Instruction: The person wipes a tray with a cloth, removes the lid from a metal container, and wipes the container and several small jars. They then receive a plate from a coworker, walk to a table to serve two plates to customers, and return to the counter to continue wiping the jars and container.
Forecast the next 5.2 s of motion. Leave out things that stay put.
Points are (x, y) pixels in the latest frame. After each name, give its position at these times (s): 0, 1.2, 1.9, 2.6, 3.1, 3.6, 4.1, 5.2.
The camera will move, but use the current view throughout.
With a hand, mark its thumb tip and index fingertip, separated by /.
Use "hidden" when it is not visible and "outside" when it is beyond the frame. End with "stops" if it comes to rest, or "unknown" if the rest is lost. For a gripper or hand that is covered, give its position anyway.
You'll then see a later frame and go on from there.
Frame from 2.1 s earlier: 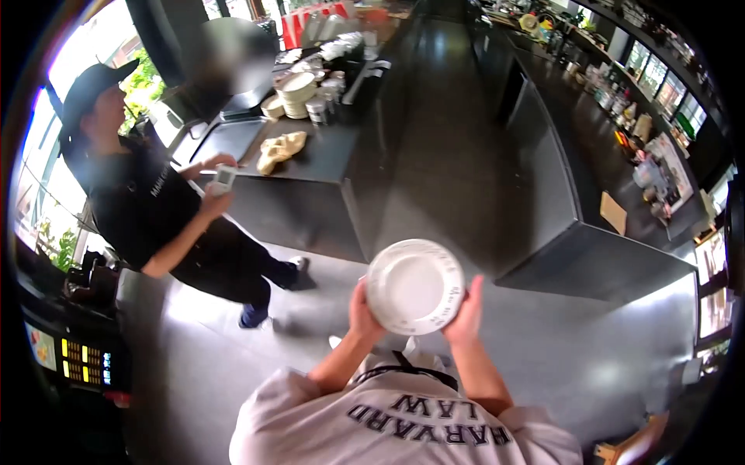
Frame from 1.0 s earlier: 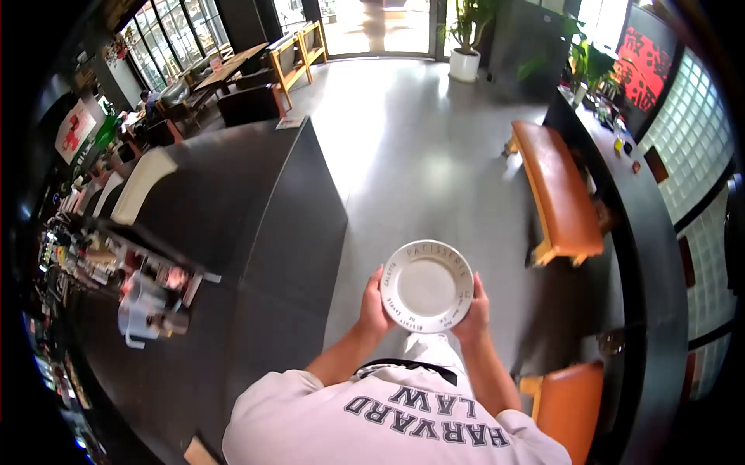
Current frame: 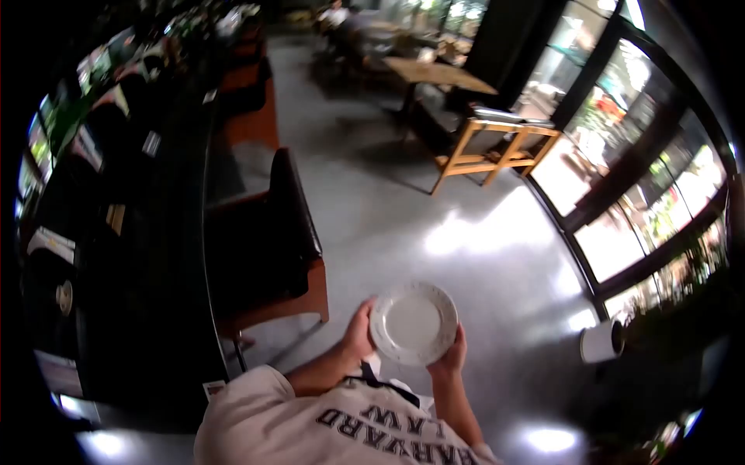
white plate with lettered rim: (413, 323) (327, 65) (302, 37) (303, 26) (305, 21) (321, 18) (337, 23) (349, 23)
left hand: (373, 296)/(396, 296) (312, 49)/(319, 49) (293, 26)/(298, 27) (297, 17)/(301, 18) (300, 13)/(303, 14) (317, 11)/(320, 12) (327, 16)/(329, 18) (339, 16)/(340, 17)
right hand: (457, 322)/(442, 307) (340, 48)/(333, 46) (313, 25)/(308, 26) (311, 16)/(308, 17) (312, 13)/(310, 14) (325, 12)/(326, 12) (341, 18)/(341, 19) (345, 19)/(345, 21)

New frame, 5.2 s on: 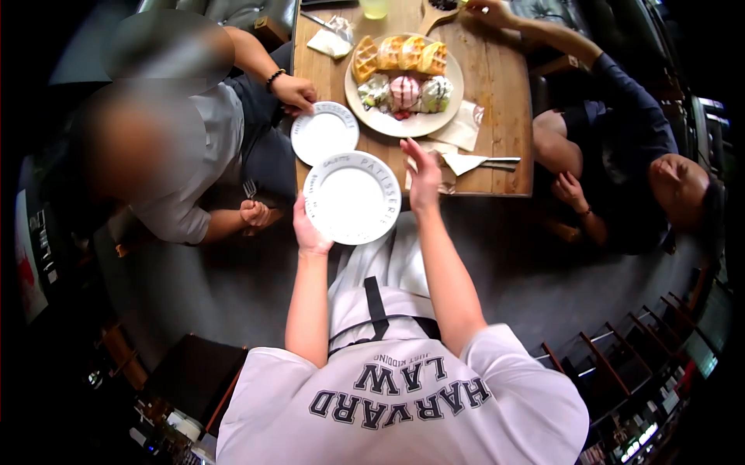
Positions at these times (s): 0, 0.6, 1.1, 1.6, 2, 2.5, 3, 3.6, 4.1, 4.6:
white plate with lettered rim: (352, 198) (507, 122) (505, 114) (501, 116) (501, 116) (501, 116) hidden hidden hidden hidden
left hand: (299, 192)/(326, 174) (468, 104)/(483, 105) (471, 104)/(473, 103) (462, 157)/(479, 147) (452, 352)/(475, 334) (514, 433)/(513, 427) (596, 401)/(594, 395) (646, 362)/(645, 358) (675, 337)/(673, 333) (689, 334)/(690, 335)
right hand: (431, 151)/(408, 141) (561, 128)/(532, 113) (547, 119)/(537, 115) (571, 189)/(558, 165) (506, 378)/(510, 364) (489, 442)/(499, 432) (591, 405)/(593, 396) (648, 375)/(648, 367) (678, 341)/(677, 335) (689, 335)/(693, 331)

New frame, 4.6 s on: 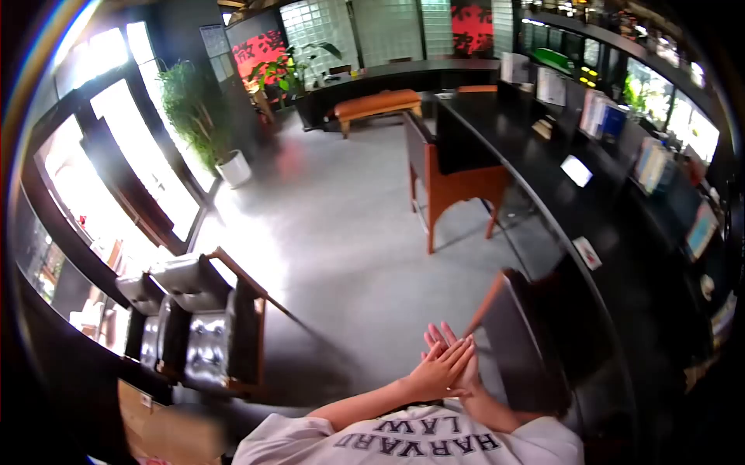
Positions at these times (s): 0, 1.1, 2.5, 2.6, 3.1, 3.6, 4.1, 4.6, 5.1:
left hand: (468, 390)/(471, 347) (377, 107)/(380, 100) (481, 72)/(487, 71) (490, 70)/(496, 68) (538, 76)/(541, 77) (561, 80)/(562, 81) (603, 96)/(605, 97) (615, 108)/(617, 109) (621, 100)/(622, 99)
right hand: (473, 346)/(447, 331) (379, 98)/(372, 98) (491, 70)/(488, 69) (502, 71)/(500, 70) (548, 84)/(548, 83) (577, 82)/(577, 82) (603, 99)/(603, 101) (613, 105)/(612, 106) (615, 95)/(615, 98)

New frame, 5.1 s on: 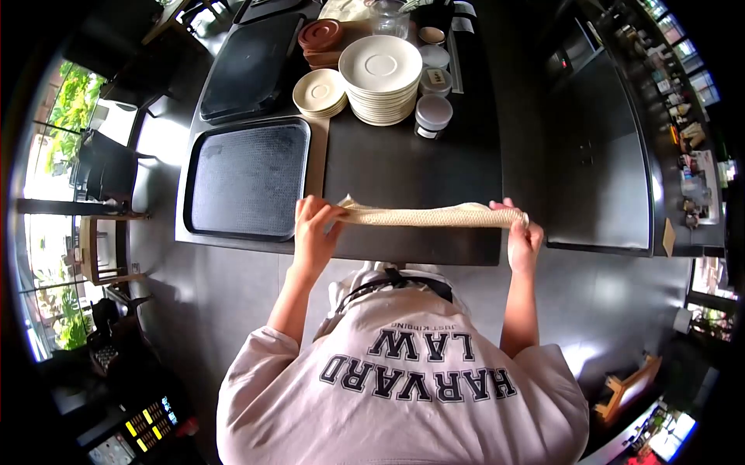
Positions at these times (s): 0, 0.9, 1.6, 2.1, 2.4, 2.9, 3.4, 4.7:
beige cloth: (425, 215) (472, 186) (450, 122) (455, 138) (449, 127) (446, 135) (449, 128) (452, 175)
small jar with translucent lid: (432, 116) (432, 116) (438, 129) (443, 127) (443, 127) (444, 127) (444, 126) (435, 121)
left hand: (337, 217)/(339, 204) (446, 136)/(413, 103) (453, 143)/(430, 113) (452, 141)/(433, 109) (452, 139)/(432, 110) (451, 137)/(430, 108) (452, 139)/(432, 108) (448, 136)/(414, 107)
right hand: (513, 220)/(500, 212) (482, 182)/(483, 172) (450, 140)/(443, 134) (456, 150)/(451, 142) (450, 141)/(443, 134) (447, 146)/(442, 136) (454, 140)/(446, 128) (479, 134)/(477, 125)

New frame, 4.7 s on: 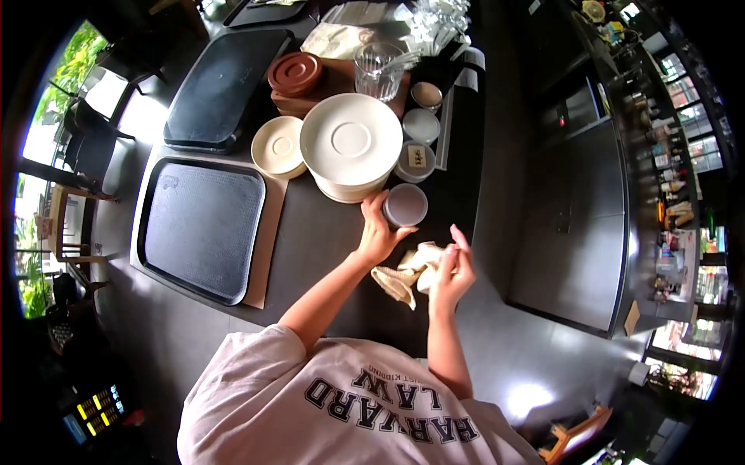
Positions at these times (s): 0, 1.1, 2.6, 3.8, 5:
metal shaker with mesh top: (413, 164) (444, 281) (312, 299) (483, 392) (438, 397)
translucent plastic lid with label: (416, 157) (470, 233) hidden (329, 266) (329, 266)
left hand: (416, 229)/(383, 192) (437, 315)/(435, 233) (330, 368)/(261, 275) (403, 354)/(408, 346) (429, 368)/(447, 372)
right hand: (449, 246)/(450, 234) (504, 250)/(468, 218) (355, 227)/(387, 187) (432, 415)/(525, 379) (419, 426)/(453, 388)

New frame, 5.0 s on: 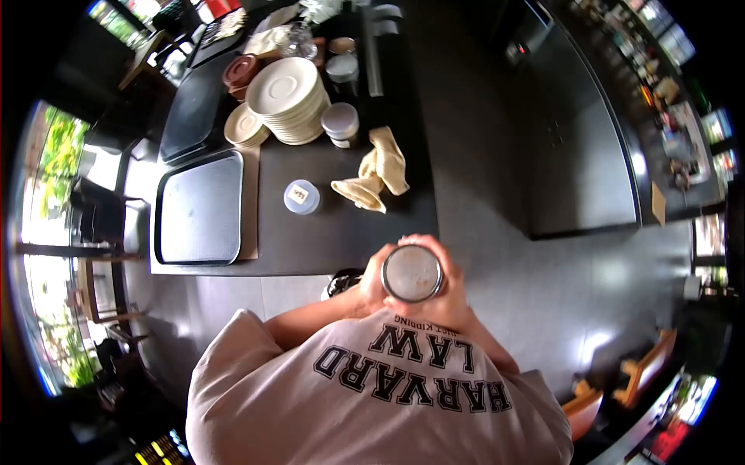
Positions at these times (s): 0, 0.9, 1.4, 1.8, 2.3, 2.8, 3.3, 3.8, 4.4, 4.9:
metal shaker with mesh top: (412, 273) (422, 248) (404, 272) (415, 285) (475, 138) (446, 50) (491, 102) (367, 43) (408, 67) (313, 49)
left hand: (396, 245)/(424, 251) (408, 234)/(431, 223) (397, 262)/(414, 254) (411, 310)/(442, 266) (446, 116)/(480, 129) (386, 54)/(432, 50) (450, 99)/(502, 97) (274, 98)/(314, 55) (343, 79)/(401, 57) (221, 116)/(265, 62)
right hand: (390, 303)/(411, 242) (399, 288)/(429, 189) (391, 283)/(390, 240) (403, 303)/(397, 261) (539, 215)/(517, 27) (485, 49)/outside (543, 93)/outside (434, 69)/outside (482, 76)/outside (469, 81)/outside

